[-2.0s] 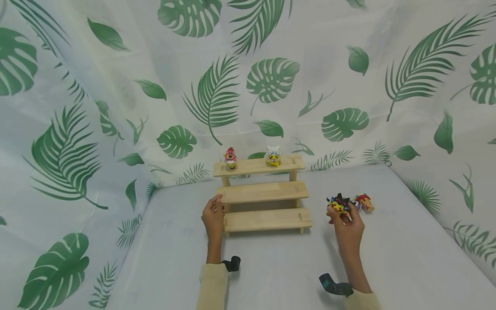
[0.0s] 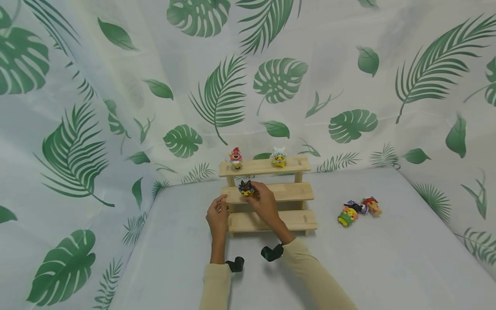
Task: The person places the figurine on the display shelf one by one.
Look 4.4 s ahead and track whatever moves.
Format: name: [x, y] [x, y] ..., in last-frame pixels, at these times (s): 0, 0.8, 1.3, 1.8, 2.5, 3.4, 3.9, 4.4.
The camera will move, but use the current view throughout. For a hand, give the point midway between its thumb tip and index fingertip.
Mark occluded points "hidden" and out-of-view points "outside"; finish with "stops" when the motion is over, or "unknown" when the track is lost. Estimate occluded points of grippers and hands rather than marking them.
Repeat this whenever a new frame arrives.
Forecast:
right hand: [254, 191] [250, 190] [248, 188] [248, 188] [248, 188] [249, 189] [260, 191] [291, 196]

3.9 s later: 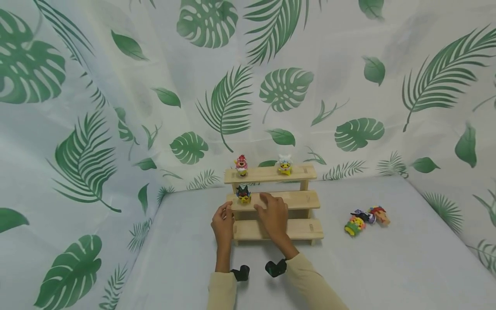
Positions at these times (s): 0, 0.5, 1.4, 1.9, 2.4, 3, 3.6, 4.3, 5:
right hand: [265, 199] [297, 204] [380, 230] [374, 225] [369, 225] [369, 226] [367, 229] [362, 225] [357, 230]

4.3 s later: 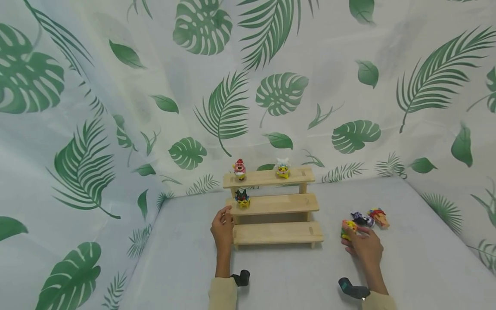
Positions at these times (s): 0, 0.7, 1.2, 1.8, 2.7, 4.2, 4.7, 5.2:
yellow and green figurine with pink hood: [349, 230] [345, 230] [345, 229] [342, 214] [314, 196] [288, 196] stops
right hand: [361, 228] [356, 233] [358, 232] [348, 214] [321, 196] [298, 196] stops

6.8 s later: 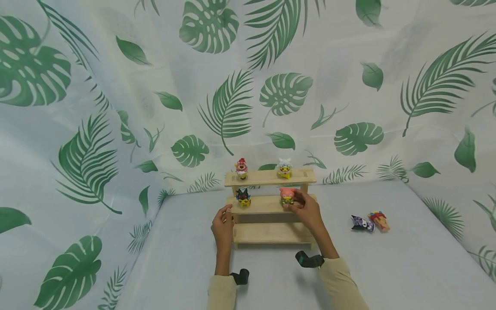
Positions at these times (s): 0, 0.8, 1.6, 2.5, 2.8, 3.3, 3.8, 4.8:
purple and black Kuromi figurine: [363, 224] [363, 224] [363, 224] [363, 224] [362, 224] [362, 226] [362, 228] [346, 227]
right hand: [297, 197] [303, 196] [374, 224] [373, 222] [370, 220] [367, 223] [367, 223] [353, 223]

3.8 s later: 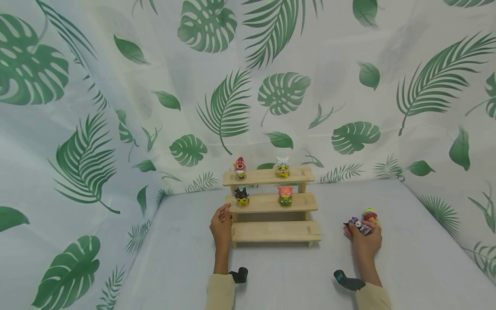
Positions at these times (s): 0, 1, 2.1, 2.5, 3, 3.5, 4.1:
purple and black Kuromi figurine: [359, 226] [344, 225] [335, 221] [327, 220] [306, 221] [272, 229] [251, 230]
right hand: [364, 221] [351, 221] [337, 220] [330, 220] [311, 222] [280, 232] [259, 232]

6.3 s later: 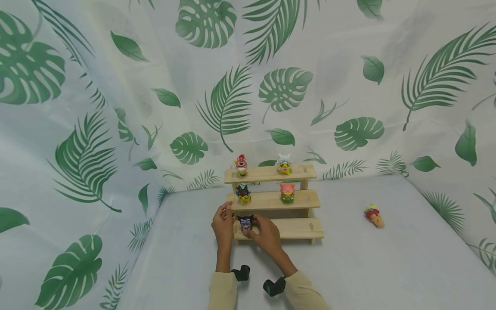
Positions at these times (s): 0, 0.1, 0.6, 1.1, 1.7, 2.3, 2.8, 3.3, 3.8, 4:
right hand: [255, 225] [255, 224] [255, 225] [259, 224] [274, 228] [326, 228] [386, 231] [390, 222] [386, 215] [386, 215]

